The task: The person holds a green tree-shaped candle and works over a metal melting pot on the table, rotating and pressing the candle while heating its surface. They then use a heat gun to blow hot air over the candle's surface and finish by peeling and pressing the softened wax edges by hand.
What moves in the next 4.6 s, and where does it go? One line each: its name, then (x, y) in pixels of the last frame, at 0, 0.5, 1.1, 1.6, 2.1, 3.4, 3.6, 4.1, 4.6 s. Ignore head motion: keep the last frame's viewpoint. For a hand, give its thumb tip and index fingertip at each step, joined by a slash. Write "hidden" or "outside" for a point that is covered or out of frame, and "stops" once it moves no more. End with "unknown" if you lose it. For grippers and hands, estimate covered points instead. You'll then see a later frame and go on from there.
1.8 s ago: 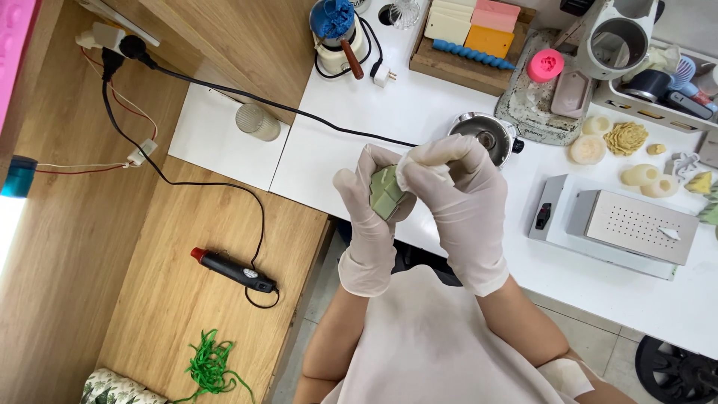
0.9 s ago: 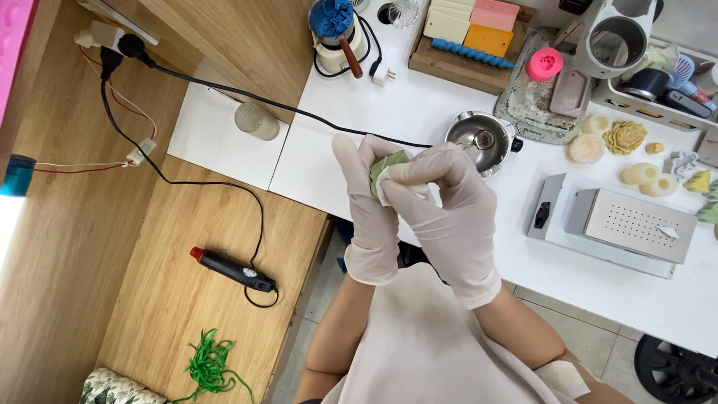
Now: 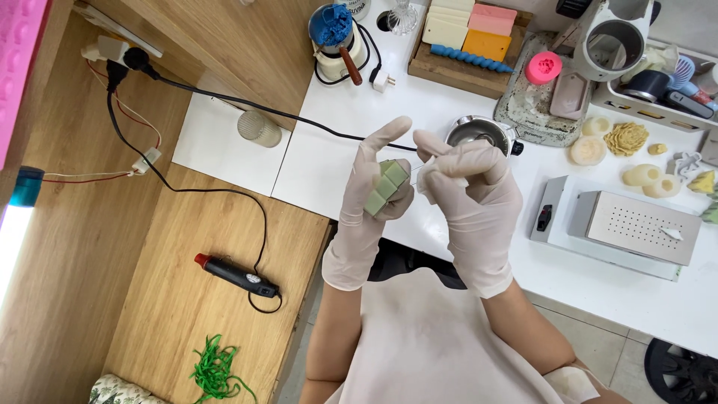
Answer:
green tree-shaped candle: (386, 187) (389, 215) (402, 201) (383, 192) (373, 197) (372, 208) (374, 213) (365, 209) (387, 227)
small white tissue wad: (425, 180) (401, 235) (408, 222) (434, 189) (388, 205) (415, 205) (393, 183) (401, 208) (467, 207)
left hand: (365, 165)/(401, 128) (347, 233)/(386, 107) (368, 159)/(356, 107) (323, 155)/(388, 154) (323, 174)/(353, 164) (290, 191)/(339, 129) (303, 191)/(344, 131) (346, 162)/(308, 116) (300, 217)/(296, 97)
right hand: (433, 171)/(448, 169) (391, 239)/(426, 227) (392, 229)/(426, 232) (444, 189)/(463, 173) (387, 203)/(408, 204) (421, 198)/(444, 196) (387, 189)/(413, 183) (391, 213)/(417, 211) (439, 219)/(432, 165)

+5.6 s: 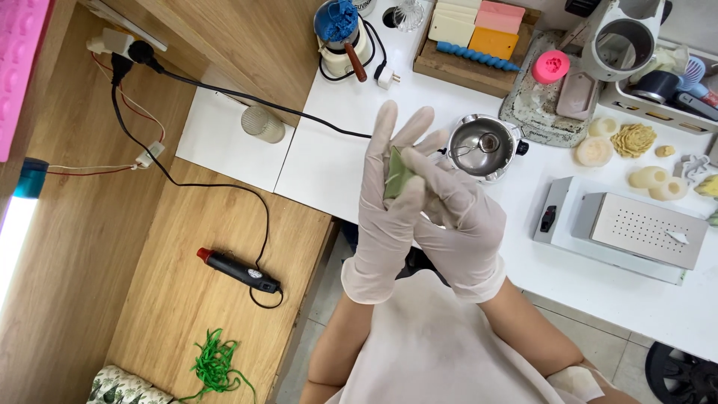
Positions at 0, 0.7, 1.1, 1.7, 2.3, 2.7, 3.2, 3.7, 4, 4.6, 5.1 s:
green tree-shaped candle: (396, 175) (361, 176) (367, 187) (360, 197) (349, 182) (355, 182) (364, 179) (361, 184) (367, 194) stops
small white tissue wad: hidden (406, 213) (383, 205) (379, 211) (371, 201) (389, 193) (374, 175) (384, 180) (378, 167) (394, 164) hidden
left hand: (434, 181)/(385, 105) (295, 155)/(368, 110) (318, 168)/(374, 131) (303, 169)/(350, 125) (293, 163)/(329, 118) (298, 159)/(334, 117) (309, 153)/(352, 104) (309, 151)/(347, 104) (317, 152)/(359, 106) (320, 144)/(360, 107) (325, 147)/(368, 120)
right hand: (396, 202)/(423, 151) (413, 207)/(426, 181) (382, 206)/(402, 201) (379, 215)/(404, 221) (378, 204)/(393, 195) (384, 195)/(405, 192) (379, 181)/(392, 178) (384, 183)/(400, 187) (391, 169)/(409, 168) (399, 164)/(413, 166) (431, 178)/(426, 143)

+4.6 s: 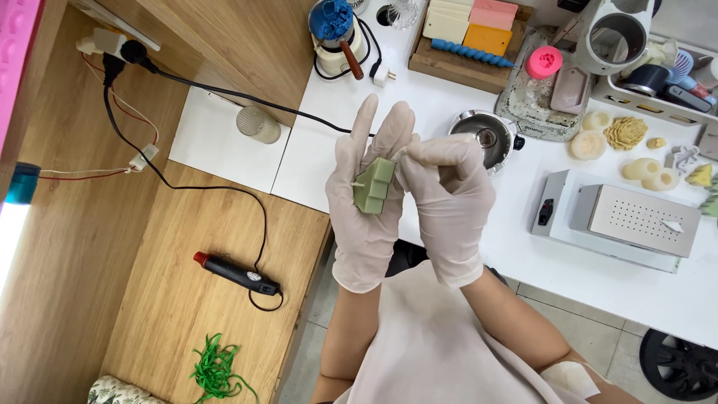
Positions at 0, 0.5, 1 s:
green tree-shaped candle: (374, 185) (372, 187) (453, 220)
left hand: (328, 141)/(367, 103) (332, 145)/(373, 117) (384, 149)/(460, 132)
right hand: (409, 160)/(423, 161) (441, 174)/(434, 138) (431, 247)/(472, 192)

